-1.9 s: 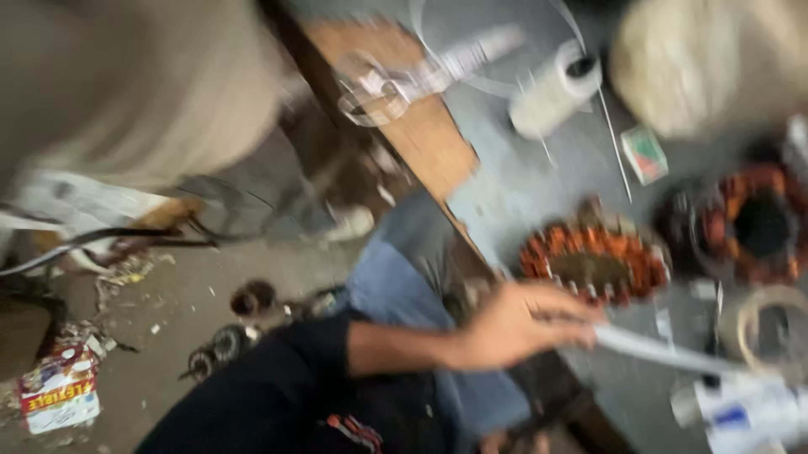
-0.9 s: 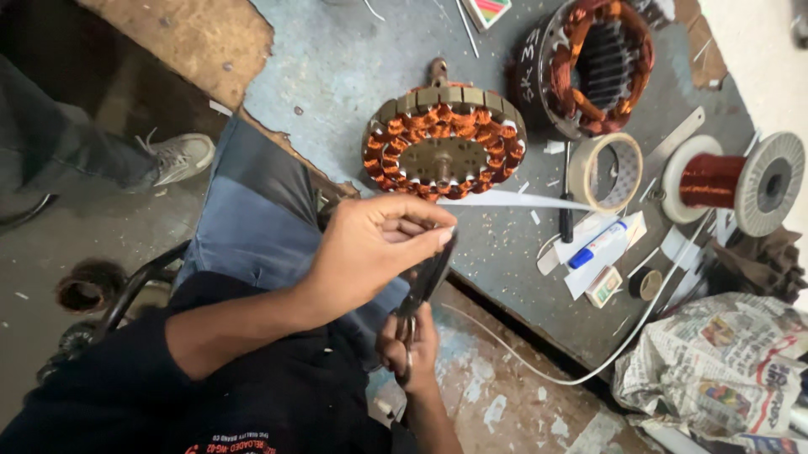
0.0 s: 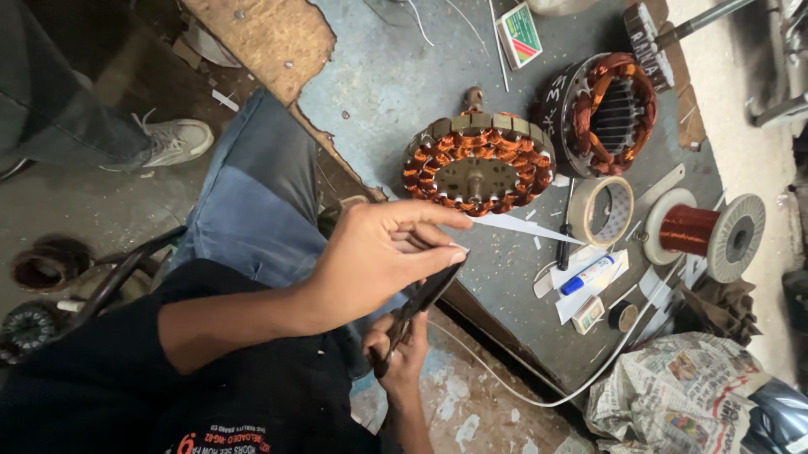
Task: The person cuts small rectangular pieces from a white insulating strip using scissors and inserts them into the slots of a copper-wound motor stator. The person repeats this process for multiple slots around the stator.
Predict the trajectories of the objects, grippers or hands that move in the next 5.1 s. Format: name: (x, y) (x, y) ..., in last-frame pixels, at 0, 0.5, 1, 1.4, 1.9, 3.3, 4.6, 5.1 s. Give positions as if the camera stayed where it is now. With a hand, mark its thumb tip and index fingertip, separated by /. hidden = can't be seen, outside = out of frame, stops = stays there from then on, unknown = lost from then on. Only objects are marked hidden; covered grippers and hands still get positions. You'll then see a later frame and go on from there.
copper-wound stator with shaft: (477, 164) (477, 164) (477, 164) (486, 158) (472, 230) (483, 244) (479, 256) (458, 259)
steel scissors: (414, 306) (552, 264) (553, 253) stops
small white insulation piece: (461, 251) (461, 284) (474, 284) (485, 285) (501, 285) (500, 280) (488, 289) hidden
left hand: (455, 257)/(467, 223) (456, 283)/(471, 274) (469, 289)/(480, 269) (508, 177)/(506, 35) (462, 269)/(505, 221) (481, 281)/(510, 253) (460, 307)/(503, 250) (458, 317)/(482, 281)
right hand: (372, 327)/(408, 288) (504, 302)/(556, 262) (467, 250)/(483, 232) (486, 259)/(498, 248) (500, 285)/(520, 298) (492, 283)/(505, 282) (488, 289)/(538, 257) (472, 300)/(485, 267)

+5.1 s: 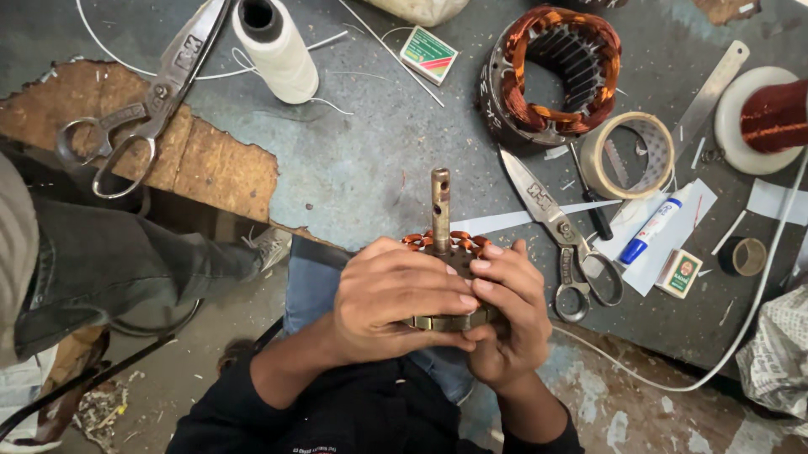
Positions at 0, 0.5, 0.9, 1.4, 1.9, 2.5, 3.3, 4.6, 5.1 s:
copper-wound stator with shaft: (447, 284) (441, 263) (435, 242) (429, 213) (417, 196) stops
steel scissors: (561, 232) (561, 232) (561, 232) (561, 232) (562, 229) (645, 325) (477, 327) (474, 328) (576, 239)
long white insulating strip: (511, 219) (511, 219) (511, 219) (511, 219) (511, 219) (510, 269) (518, 254) (514, 217) (514, 217)
small white insulation piece: hidden hidden hidden hidden hidden hidden hidden (473, 274) (488, 304)
left hand: (470, 339)/(467, 301) (434, 282)/(402, 195) (440, 286)/(443, 230) (435, 209)/(429, 168) (446, 298)/(447, 274) (431, 300)/(446, 280) (459, 273)/(460, 241) (470, 283)/(469, 244) (478, 303)/(491, 292)
right hand: (472, 320)/(482, 280) (486, 278)/(508, 228) (478, 244)/(482, 251) (480, 216)/(477, 202) (577, 300)/(584, 262) (591, 334)/(647, 307) (457, 375)/(480, 308) (447, 352)/(454, 350) (565, 287)/(610, 226)

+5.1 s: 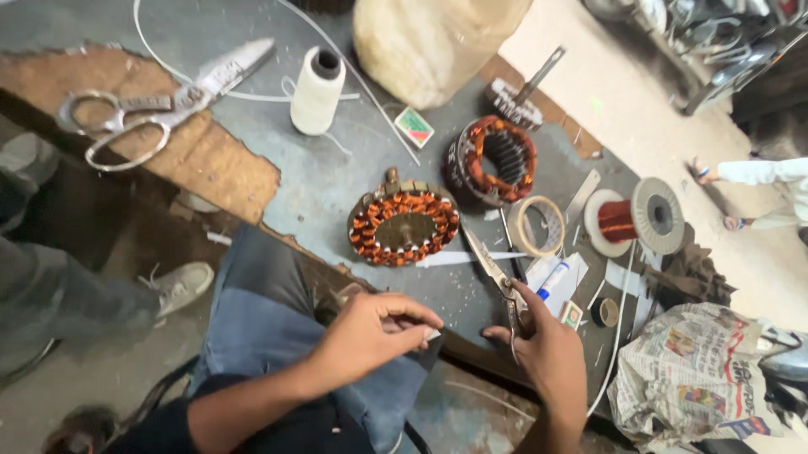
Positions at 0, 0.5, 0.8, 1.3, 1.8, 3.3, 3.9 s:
copper-wound stator with shaft: (403, 223) (403, 223) (403, 223) (405, 253) (414, 280) (425, 279) (412, 293)
small white insulation piece: (433, 334) (455, 327) (465, 328) (455, 319) (429, 303) (443, 297) (428, 315)
left hand: (425, 332)/(435, 324) (446, 335)/(450, 319) (426, 283)/(412, 236) (401, 276)/(406, 220) (406, 311)/(422, 262) (421, 310)/(442, 270) (415, 342)/(428, 283)
right hand: (487, 333)/(520, 285) (453, 342)/(463, 325) (478, 330)/(483, 325) (457, 324)/(477, 322) (426, 304)/(437, 305) (446, 319)/(448, 298) (423, 313)/(447, 272)

